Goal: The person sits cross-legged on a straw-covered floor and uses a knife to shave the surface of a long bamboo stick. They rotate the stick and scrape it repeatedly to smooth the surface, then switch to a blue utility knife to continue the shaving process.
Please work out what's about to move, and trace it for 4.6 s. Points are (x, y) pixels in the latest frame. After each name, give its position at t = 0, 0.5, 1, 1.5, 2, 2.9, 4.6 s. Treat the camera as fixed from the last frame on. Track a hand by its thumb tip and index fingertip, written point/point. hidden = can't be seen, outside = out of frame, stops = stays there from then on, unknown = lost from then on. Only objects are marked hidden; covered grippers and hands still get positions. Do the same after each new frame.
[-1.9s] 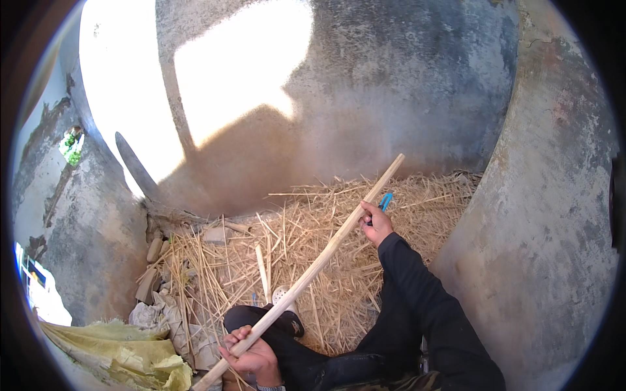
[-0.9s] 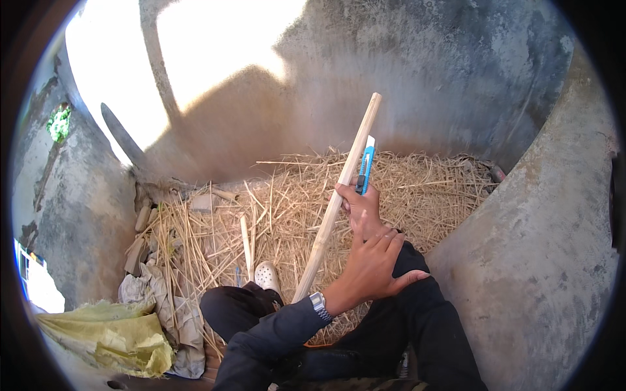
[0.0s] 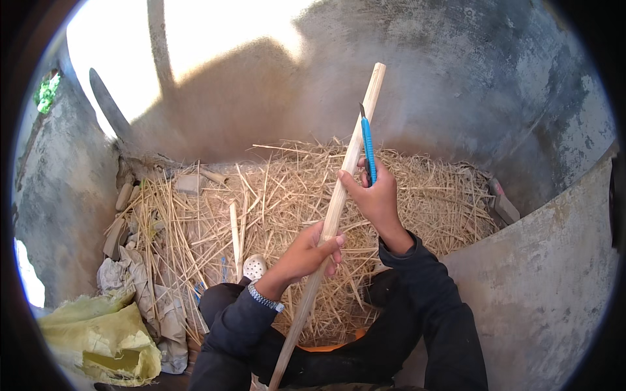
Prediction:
long bamboo stick: (332, 223) (308, 212) (314, 230) (313, 225) (310, 233) (310, 238) (335, 260)
blue utility knife: (369, 149) (348, 178) (338, 224) (337, 216) (331, 227) (335, 213) hidden
left hand: (342, 238)/(341, 237) (315, 227)/(318, 221) (322, 238)/(327, 241) (321, 234)/(325, 229) (319, 243)/(324, 238) (315, 251)/(312, 241) (330, 285)/(339, 277)
right hand: (345, 172)/(358, 168) (351, 191)/(354, 183) (326, 231)/(353, 229) (323, 224)/(354, 221) (320, 229)/(345, 227) (318, 225)/(350, 219) (449, 151)/(447, 180)

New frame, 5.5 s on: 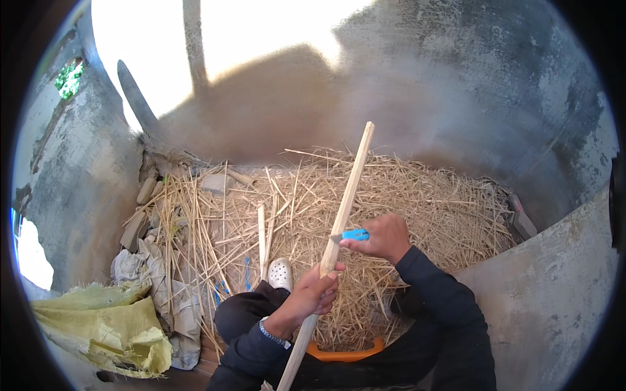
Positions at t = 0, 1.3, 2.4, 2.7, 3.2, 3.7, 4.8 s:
long bamboo stick: (329, 260) (391, 294) (359, 306) (357, 310) (343, 282) (343, 281) (350, 270)
blue utility knife: (356, 235) (449, 165) (372, 309) (388, 271) (361, 269) (362, 272) (401, 213)
left hand: (335, 276)/(343, 269) (382, 337)/(386, 324) (349, 332)/(359, 326) (346, 331)/(360, 316) (345, 294)/(350, 290) (352, 286)/(345, 286) (352, 282)/(345, 276)
right hand: (345, 243)/(373, 236) (441, 160)/(452, 176) (360, 326)/(389, 305) (368, 292)/(393, 281) (352, 280)/(376, 271) (355, 281)/(381, 272) (384, 220)/(405, 233)

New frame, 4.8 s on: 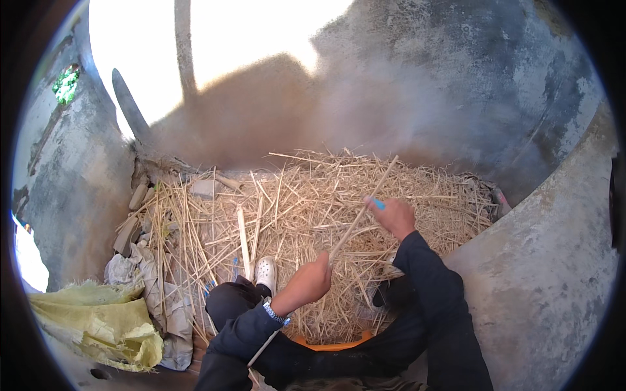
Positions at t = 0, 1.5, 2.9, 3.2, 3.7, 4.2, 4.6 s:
blue utility knife: (378, 204) (361, 216) (341, 245) (364, 212) (350, 230) (417, 174) (422, 169)
left hand: (332, 269)/(326, 264) (330, 265)/(329, 259) (326, 263)/(333, 262) (328, 269)/(332, 267) (323, 271)/(324, 268) (335, 283)/(337, 282) (330, 266)/(337, 266)
right hand: (361, 210)/(383, 223) (357, 211)/(381, 220) (332, 244)/(360, 243) (351, 217)/(376, 226) (340, 229)/(363, 233) (409, 169)/(423, 187) (417, 171)/(424, 193)

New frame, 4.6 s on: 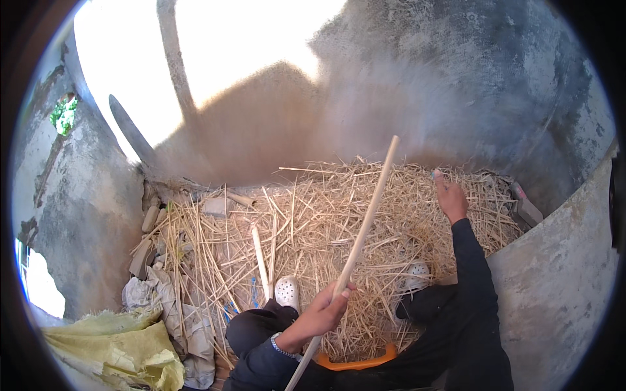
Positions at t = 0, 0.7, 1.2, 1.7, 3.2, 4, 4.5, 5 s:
long bamboo stick: (344, 278) (336, 276) (339, 278) (349, 291) (336, 283) (359, 307) (343, 254) (355, 259)
blue utility knife: (437, 176) (357, 267) (365, 250) (418, 196) (364, 248) (382, 231) (394, 220) (380, 247)
left hand: (347, 295)/(354, 292) (342, 285)/(352, 284) (346, 287)/(356, 286) (348, 314)/(359, 313) (337, 308)/(342, 305) (344, 332)/(349, 328) (344, 260)/(355, 277) (365, 263)/(367, 261)
right hand: (432, 180)/(440, 201) (343, 278)/(371, 267) (353, 255)/(379, 249) (404, 194)/(421, 212) (359, 244)/(383, 244) (458, 171)/(461, 194) (387, 226)/(392, 218) (366, 260)/(392, 252)

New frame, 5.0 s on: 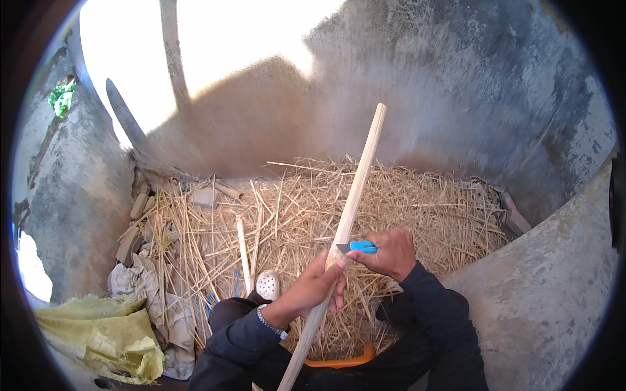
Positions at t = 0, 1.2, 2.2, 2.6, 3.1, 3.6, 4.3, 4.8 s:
long bamboo stick: (336, 256) (326, 270) (323, 280) (324, 277) (320, 274) (320, 275) (324, 277) (354, 291)
blue utility knife: (363, 246) (354, 241) (346, 256) (361, 238) (344, 264) (351, 247) (363, 232) hidden
left hand: (346, 261)/(349, 259) (337, 287)/(339, 282) (335, 294)/(337, 291) (329, 293)/(332, 289) (328, 293)/(330, 290) (324, 297)/(326, 289) (329, 300)/(328, 298) (344, 326)/(346, 323)
right hand: (347, 257)/(376, 252) (348, 243)/(372, 247) (338, 260)/(358, 257) (341, 250)/(369, 252) (336, 262)/(360, 262) (332, 262)/(356, 262) (348, 241)/(377, 240) (442, 165)/(443, 191)

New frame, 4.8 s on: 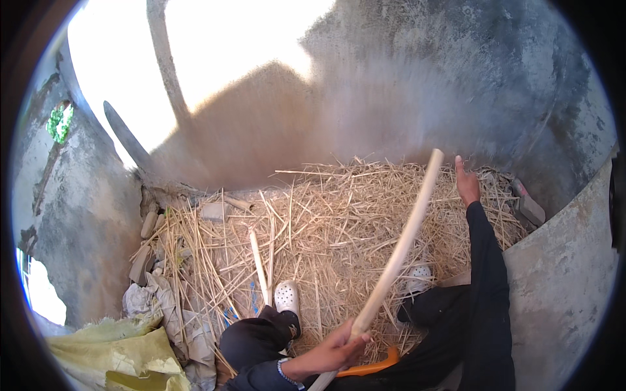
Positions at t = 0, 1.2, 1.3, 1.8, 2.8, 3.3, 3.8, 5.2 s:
long bamboo stick: (377, 298) (349, 271) (350, 271) (354, 281) (351, 285) (361, 285) (355, 284) (342, 282)
blue utility knife: hidden (376, 251) (379, 246) (384, 237) (384, 236) (409, 207) (396, 210) (375, 242)
left hand: (369, 335)/(370, 332) (356, 279)/(355, 284) (357, 279)/(356, 284) (358, 289)/(358, 293) (354, 299)/(357, 303) (361, 309)/(365, 312) (357, 306)/(361, 306) (349, 304)/(350, 303)
right hand: (454, 160)/(457, 186) (364, 253)/(392, 250) (366, 247)/(394, 246) (366, 253)/(391, 255) (372, 234)/(397, 239) (396, 209)/(416, 225) (384, 214)/(405, 221) (360, 251)/(387, 249)

